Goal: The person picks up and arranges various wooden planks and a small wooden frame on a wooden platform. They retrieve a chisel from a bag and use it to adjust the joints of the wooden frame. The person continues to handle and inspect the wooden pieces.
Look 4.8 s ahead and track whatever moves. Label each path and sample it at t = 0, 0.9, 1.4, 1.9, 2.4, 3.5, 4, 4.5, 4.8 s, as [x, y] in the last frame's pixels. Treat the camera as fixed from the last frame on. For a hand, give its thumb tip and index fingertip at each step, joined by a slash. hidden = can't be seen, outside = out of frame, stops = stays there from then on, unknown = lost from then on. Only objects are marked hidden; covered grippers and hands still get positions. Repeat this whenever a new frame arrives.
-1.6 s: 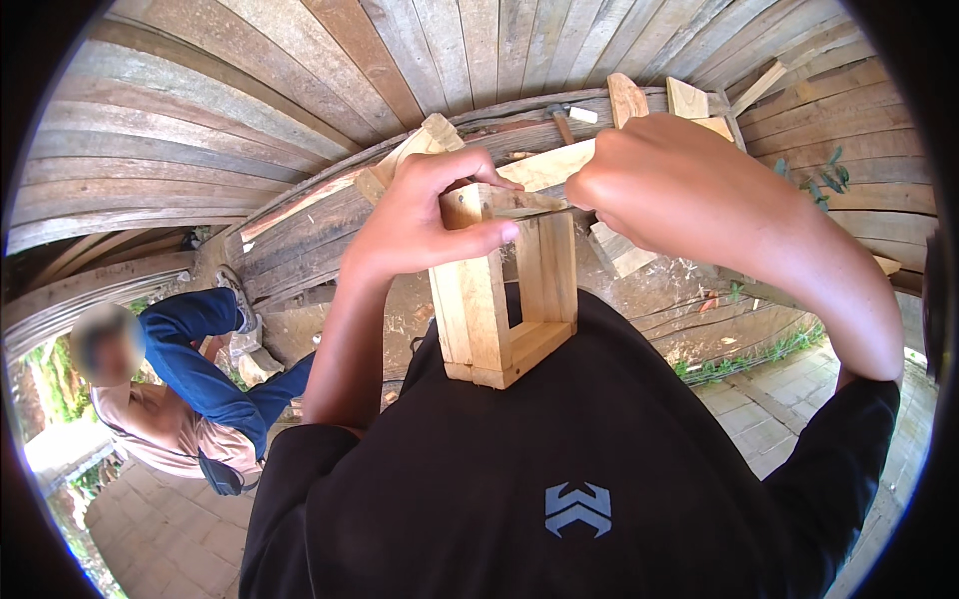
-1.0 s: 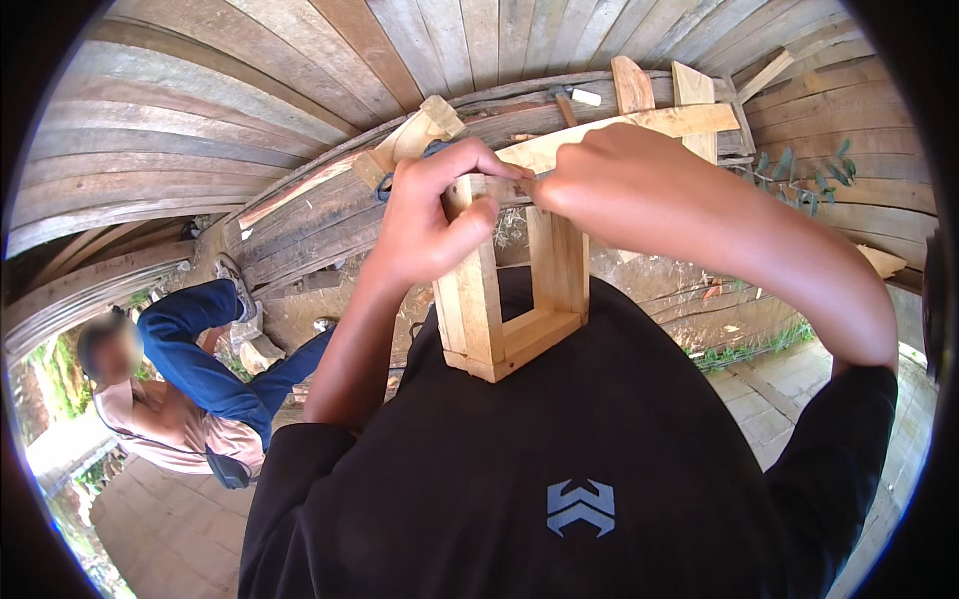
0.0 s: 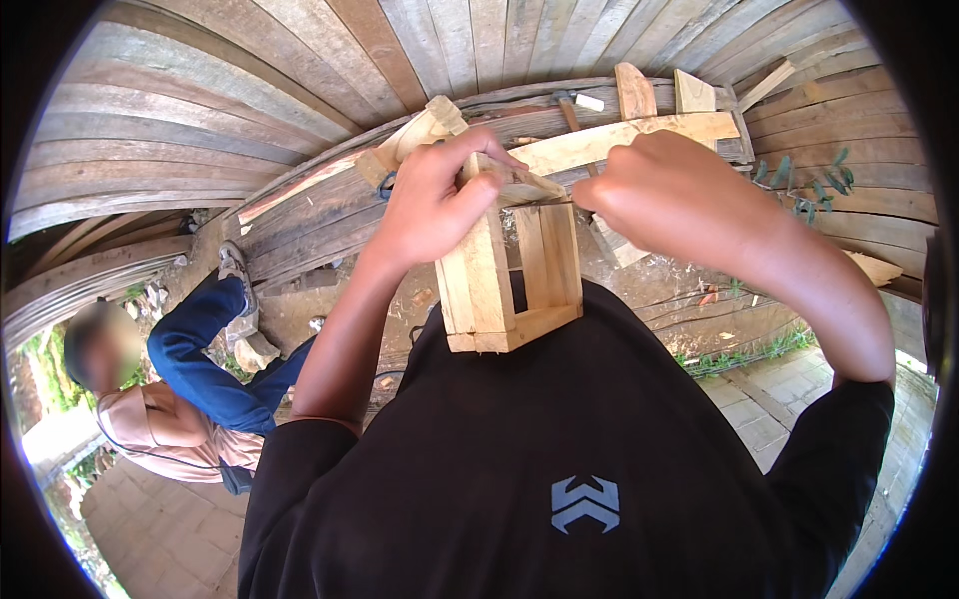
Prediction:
small square wooden frame: [508, 261] [517, 269] [517, 273] [520, 270] [523, 256] [393, 258] [375, 263] [462, 218] [498, 214]
curved knife with wooden handle: [562, 201] [559, 212] [584, 212] [606, 206] [592, 197] [442, 187] [427, 222] [598, 230] [638, 181]
left hand: [484, 181]/[500, 173] [497, 193]/[517, 183] [493, 199]/[511, 185] [502, 199]/[520, 183] [505, 180]/[524, 170] [338, 230]/[349, 209] [353, 265]/[335, 261] [450, 223]/[441, 183] [491, 226]/[472, 180]
right hand: [640, 199]/[636, 201] [635, 206]/[639, 209] [651, 214]/[647, 217] [662, 198]/[658, 198] [664, 198]/[661, 198] [430, 247]/[449, 236] [413, 262]/[431, 257] [586, 234]/[589, 253] [608, 174]/[613, 187]

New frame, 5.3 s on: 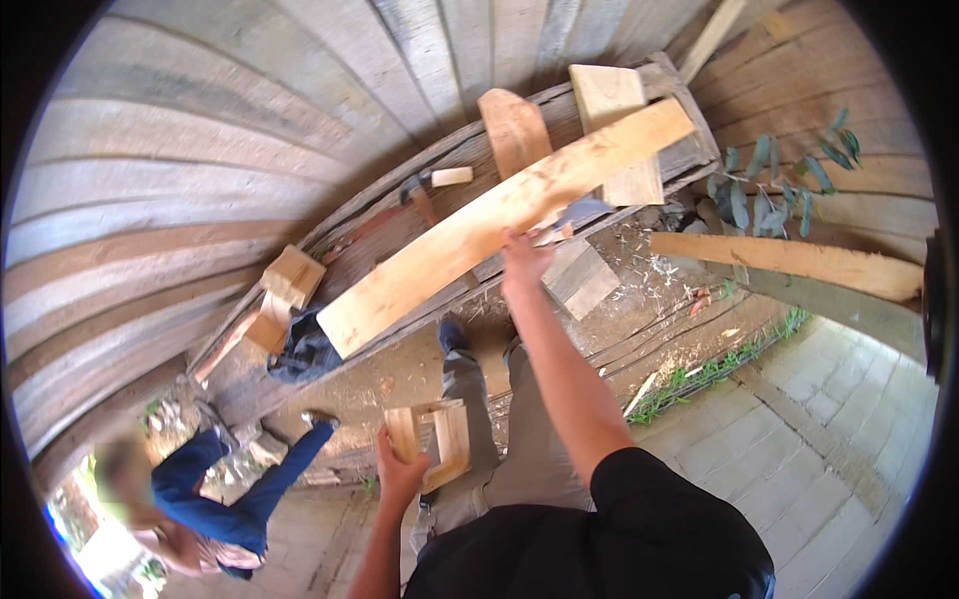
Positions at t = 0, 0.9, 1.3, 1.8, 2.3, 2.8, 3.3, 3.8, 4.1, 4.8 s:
small square wooden frame: [427, 445] [367, 305] [372, 306] [373, 315] [383, 309] [384, 312] [388, 314] [387, 316] [388, 312] [388, 298]
curved knife with wooden handle: [554, 229] [540, 180] [452, 315] [410, 342] [398, 332] [406, 324] [411, 321] [413, 319] [417, 317] [410, 319]
long pale wooden plank: [509, 208] [487, 168] [476, 156] stops
left hand: [426, 455]/[391, 423] [361, 331]/[335, 280] [369, 286]/[358, 269] [355, 281]/[360, 277] [357, 276]/[359, 272] [366, 289]/[368, 280] [370, 295]/[373, 287] [369, 295]/[373, 288] [372, 294]/[374, 283] [370, 274]/[369, 262]
right hand: [510, 228]/[532, 228] [508, 188]/[517, 193] [486, 321]/[494, 332] [459, 342]/[467, 334] [422, 320]/[430, 314] [418, 317]/[427, 310] [421, 313]/[432, 305] [427, 309]/[438, 299] [432, 308]/[443, 301] [418, 312]/[427, 305]

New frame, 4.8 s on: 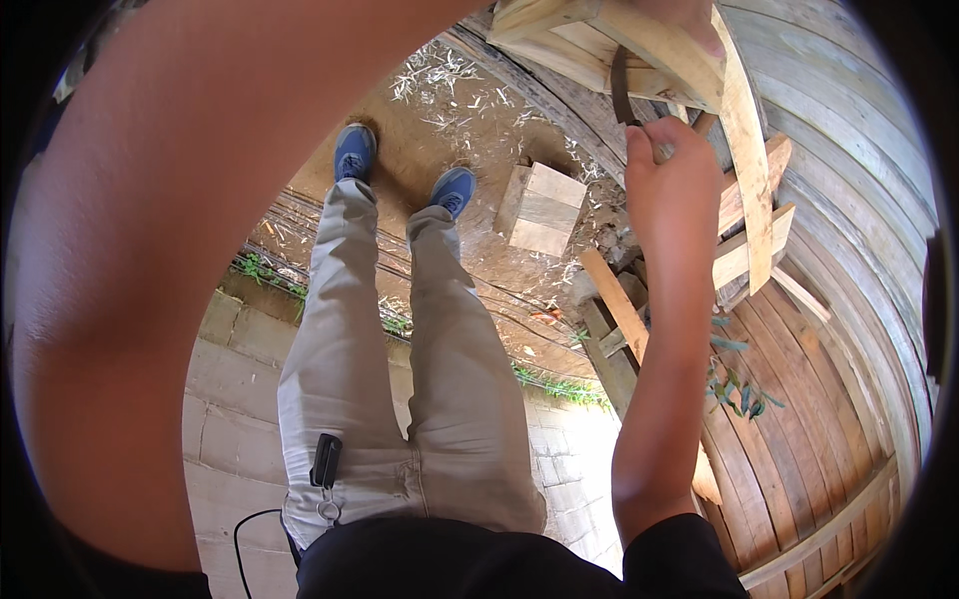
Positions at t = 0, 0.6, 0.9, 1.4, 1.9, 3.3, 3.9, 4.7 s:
small square wooden frame: [602, 45] [599, 43] [600, 50] [601, 50] [603, 47] [423, 245] [585, 399] [665, 493]
curved knife with wooden handle: [628, 118] [626, 129] [571, 123] [592, 108] [629, 131] [651, 84] stops
left hand: [710, 49]/[675, 18] [702, 48]/[668, 19] [704, 53]/[667, 22] [703, 47]/[665, 18] [697, 44]/[665, 19] [357, 216]/[352, 156] [542, 443]/[500, 305] [719, 554]/[615, 461]
right hand: [643, 132]/[647, 140] [638, 148]/[646, 147] [591, 136]/[598, 134] [598, 142]/[601, 136] [625, 161]/[630, 136] [622, 123]/[647, 113] [640, 435]/[691, 308] [739, 487]/[697, 439]

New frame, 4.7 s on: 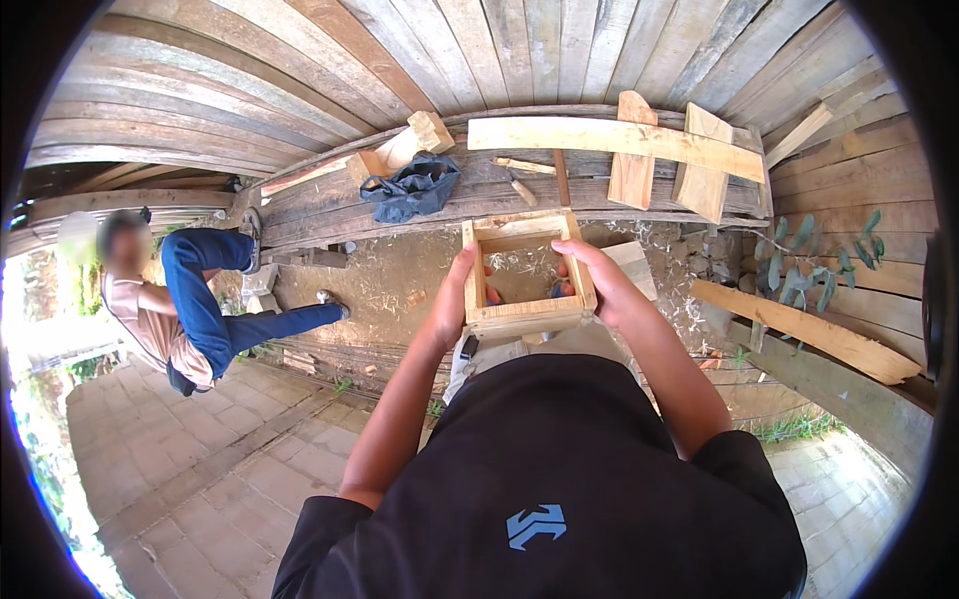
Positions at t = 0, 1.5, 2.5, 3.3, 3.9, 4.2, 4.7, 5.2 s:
small square wooden frame: [527, 274] [500, 310] [486, 310] [480, 295] [492, 323] [486, 317] [473, 317] [502, 304]
left hand: [465, 246]/[491, 272] [529, 264]/[526, 242] [499, 240]/[492, 232] [491, 231]/[482, 224] [504, 263]/[499, 256] [496, 253]/[491, 250] [476, 260]/[470, 252] [514, 264]/[507, 255]
right hand: [558, 244]/[556, 256] [579, 298]/[534, 277] [596, 263]/[565, 257] [631, 360]/[630, 355] [617, 340]/[610, 331] [622, 344]/[613, 333] [623, 348]/[627, 349] [555, 312]/[540, 303]

